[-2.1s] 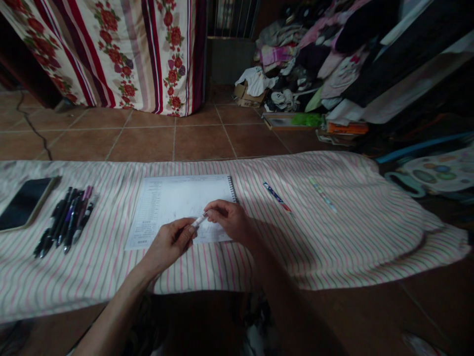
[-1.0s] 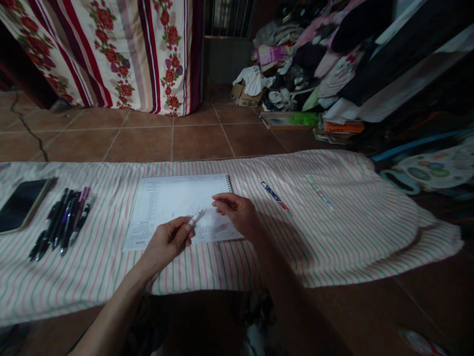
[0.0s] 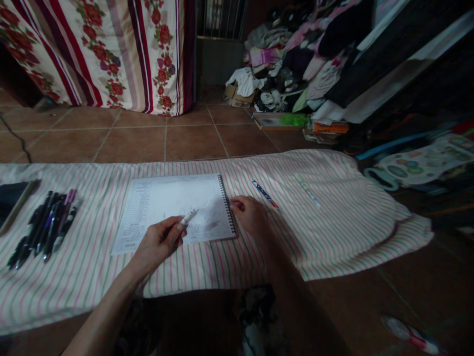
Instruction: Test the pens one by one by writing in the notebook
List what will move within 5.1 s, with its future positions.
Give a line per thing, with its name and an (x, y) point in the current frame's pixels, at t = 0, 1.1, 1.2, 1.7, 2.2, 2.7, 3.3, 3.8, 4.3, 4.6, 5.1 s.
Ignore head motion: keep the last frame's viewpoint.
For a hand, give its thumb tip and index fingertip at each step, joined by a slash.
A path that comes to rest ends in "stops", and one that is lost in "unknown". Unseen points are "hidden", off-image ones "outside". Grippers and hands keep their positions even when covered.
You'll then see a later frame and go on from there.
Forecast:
right hand: (234, 206)/(231, 201) (222, 194)/(223, 189) (217, 194)/(217, 188) (198, 200)/(198, 198) (197, 204)/(196, 201) (196, 206)/(194, 202) (196, 208)/(194, 203) (195, 210)/(193, 205) (194, 211)/(193, 207) (192, 212)/(192, 209) (191, 214)/(192, 213)

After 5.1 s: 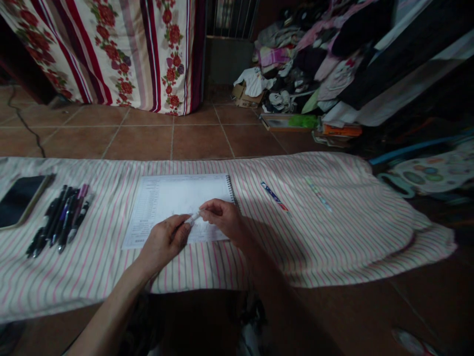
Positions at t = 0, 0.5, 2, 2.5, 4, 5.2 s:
white pen with red marking: (193, 218) (192, 220) (179, 209) (178, 210) (173, 209) (170, 210)
left hand: (189, 225)/(194, 221) (189, 226)/(193, 219) (179, 216)/(180, 216) (176, 210)/(177, 210) stops
right hand: (200, 213)/(201, 212) (199, 211)/(203, 221) (201, 204)/(200, 207) (193, 212)/(193, 202) stops

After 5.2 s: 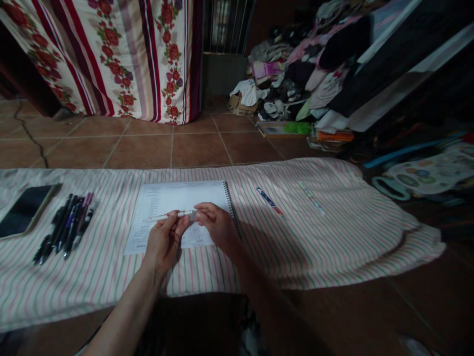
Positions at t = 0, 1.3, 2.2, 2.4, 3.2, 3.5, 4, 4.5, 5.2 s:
right hand: (198, 214)/(194, 209) (197, 213)/(195, 211) (197, 212)/(195, 214) (198, 211)/(196, 215) (196, 211)/(194, 210) (197, 210)/(196, 212) (198, 207)/(196, 208) stops

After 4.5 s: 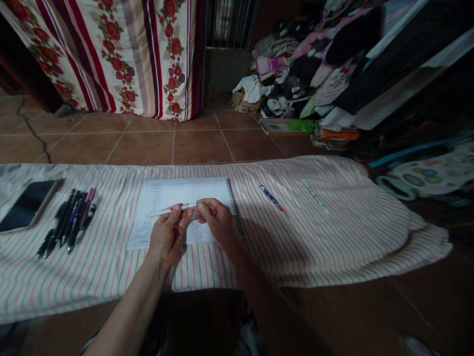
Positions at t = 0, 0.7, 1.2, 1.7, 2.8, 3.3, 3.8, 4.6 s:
white pen with red marking: (172, 210) (176, 208) (175, 209) (178, 209) (180, 211) (184, 197) (188, 191) (197, 191)
left hand: (180, 209)/(182, 207) (182, 208)/(184, 205) (181, 208)/(181, 206) (184, 208)/(185, 205) (186, 209)/(186, 208) (178, 204)/(197, 205) (206, 211)/(219, 208) (219, 214)/(232, 230)
right hand: (199, 204)/(197, 205) (200, 201)/(198, 202) (200, 201)/(197, 205) (201, 201)/(199, 203) (205, 204)/(203, 208) (208, 200)/(203, 206) (210, 198)/(204, 205) (219, 201)/(215, 208)

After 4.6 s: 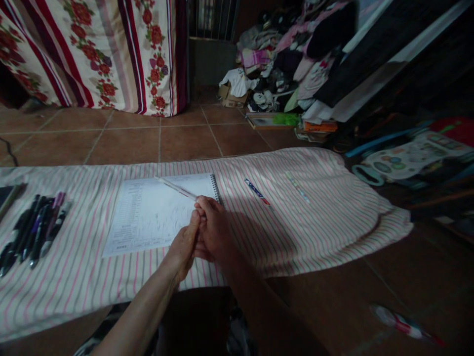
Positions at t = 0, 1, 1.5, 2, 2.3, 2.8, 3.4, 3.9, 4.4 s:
white pen with red marking: (178, 189) (173, 208) (191, 186) (210, 194) (190, 200) (190, 200) (178, 218) (176, 223) (179, 222)
left hand: (201, 212)/(216, 227) (179, 205)/(179, 208) (170, 209)/(170, 200) (187, 236)/(191, 233) (187, 242)/(196, 247) (174, 236)/(179, 231) (187, 239)/(185, 219) (188, 243)/(187, 229) (197, 253)/(190, 222)
right hand: (201, 198)/(198, 205) (196, 213)/(193, 207) (190, 209)/(189, 207) (187, 203)/(189, 201) (172, 210)/(173, 209) (169, 208)/(169, 204) (172, 212)/(167, 200) (168, 215)/(163, 202) (166, 216)/(165, 204)

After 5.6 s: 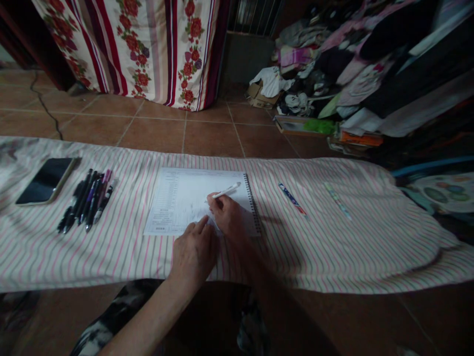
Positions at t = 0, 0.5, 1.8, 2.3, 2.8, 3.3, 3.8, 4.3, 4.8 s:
white pen with red marking: (223, 193) (224, 195) (221, 197) (244, 195) (289, 189) (342, 190) (368, 203) (345, 198) (342, 199)
left hand: (212, 235)/(214, 235) (211, 235)/(215, 233) (211, 234)/(214, 235) (212, 233)/(213, 234) (217, 232)/(214, 226) (221, 228)/(220, 222) (221, 229)/(220, 222) stops
right hand: (210, 196)/(207, 200) (209, 197)/(206, 198) (207, 201)/(205, 206) (231, 191)/(227, 188) (275, 194)/(272, 186) (333, 207)/(332, 202) (369, 216)/(366, 217) (351, 210)/(348, 208) (341, 205)/(341, 205)

